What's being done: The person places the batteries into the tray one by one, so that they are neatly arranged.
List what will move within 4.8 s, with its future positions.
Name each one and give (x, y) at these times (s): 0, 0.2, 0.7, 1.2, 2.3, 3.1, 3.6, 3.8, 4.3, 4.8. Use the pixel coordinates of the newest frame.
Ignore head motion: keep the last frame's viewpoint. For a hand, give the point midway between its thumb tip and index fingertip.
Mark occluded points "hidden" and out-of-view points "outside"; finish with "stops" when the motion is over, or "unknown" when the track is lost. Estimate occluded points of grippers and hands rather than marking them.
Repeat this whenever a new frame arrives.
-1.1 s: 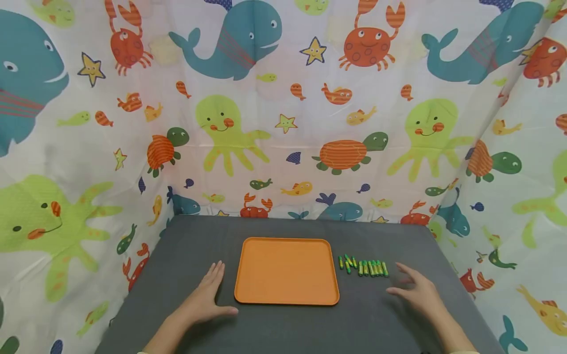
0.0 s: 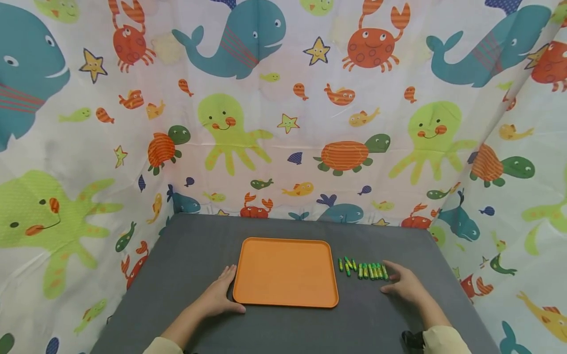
green and yellow battery: (384, 272) (384, 272) (385, 272) (389, 271) (372, 255) (343, 246) (326, 244) (318, 246) (304, 250) (284, 252)
right hand: (383, 274) (383, 273) (384, 272) (388, 271) (370, 253) (343, 244) (325, 244) (319, 246) (305, 249) (284, 252)

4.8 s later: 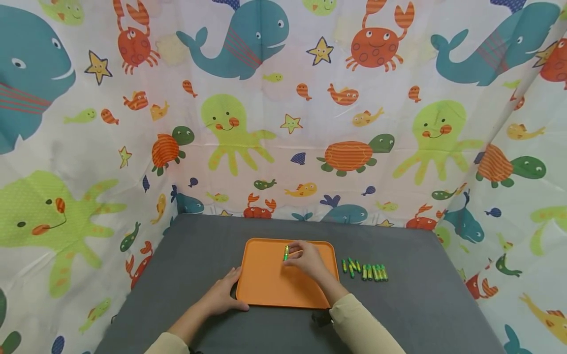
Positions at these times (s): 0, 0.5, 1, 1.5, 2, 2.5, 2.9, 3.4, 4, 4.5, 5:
green and yellow battery: (286, 254) (272, 255) (267, 261) (266, 265) (268, 265) (284, 263) stops
right hand: (287, 253) (272, 257) (264, 263) (263, 265) (265, 262) (273, 257) (279, 253) (293, 250) (312, 247) (332, 245) (356, 242)

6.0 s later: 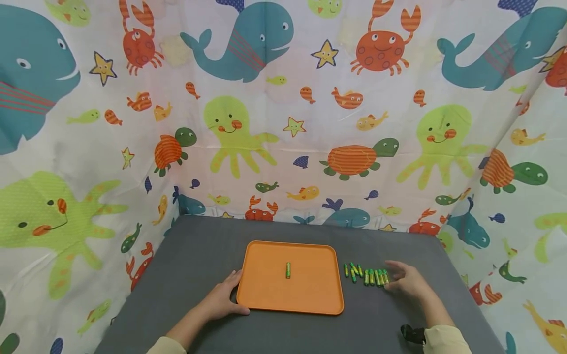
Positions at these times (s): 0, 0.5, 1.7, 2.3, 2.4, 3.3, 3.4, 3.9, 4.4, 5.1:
green and yellow battery: (385, 277) (386, 277) (391, 277) (380, 265) (377, 263) (341, 258) (337, 258) (321, 258) (309, 261) (295, 267)
right hand: (386, 273) (384, 276) (389, 275) (378, 264) (376, 263) (341, 258) (337, 258) (322, 258) (310, 261) (295, 267)

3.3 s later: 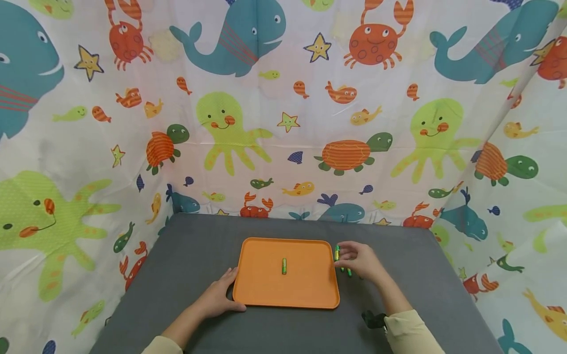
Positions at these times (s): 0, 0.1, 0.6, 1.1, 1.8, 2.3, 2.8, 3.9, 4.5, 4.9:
green and yellow battery: (337, 254) (332, 253) (317, 254) (305, 257) (290, 263) (288, 264) stops
right hand: (337, 253) (332, 253) (317, 254) (306, 256) (291, 263) (289, 264) (288, 265) (304, 256) (328, 253) (348, 252)

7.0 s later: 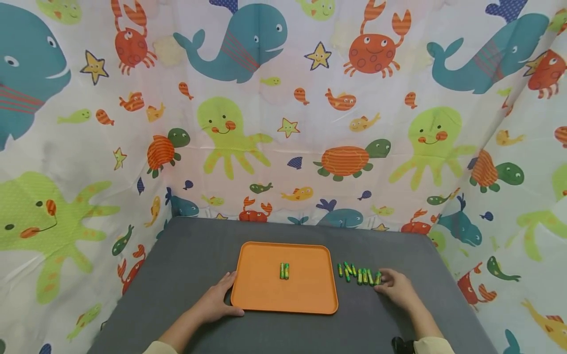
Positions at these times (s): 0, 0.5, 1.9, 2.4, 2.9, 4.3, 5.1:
green and yellow battery: (378, 278) (379, 272) (335, 257) (318, 256) (304, 259) (289, 271) (290, 271)
right hand: (378, 278) (378, 272) (335, 258) (318, 256) (305, 258) (290, 270) (298, 264)

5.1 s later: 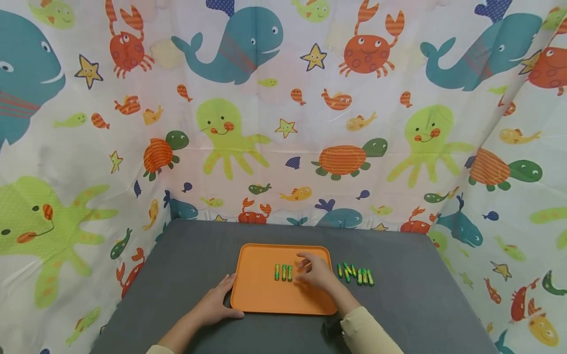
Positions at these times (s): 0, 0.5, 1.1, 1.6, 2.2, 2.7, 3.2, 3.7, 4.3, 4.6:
green and yellow battery: (369, 277) (369, 277) (369, 277) (369, 277) (369, 277) (368, 275) (370, 278) (371, 273) (348, 258) (336, 253)
right hand: (298, 264) (307, 256) (329, 257) (348, 260) (368, 270) (370, 275) (371, 278) (371, 274) (348, 259) (337, 253)

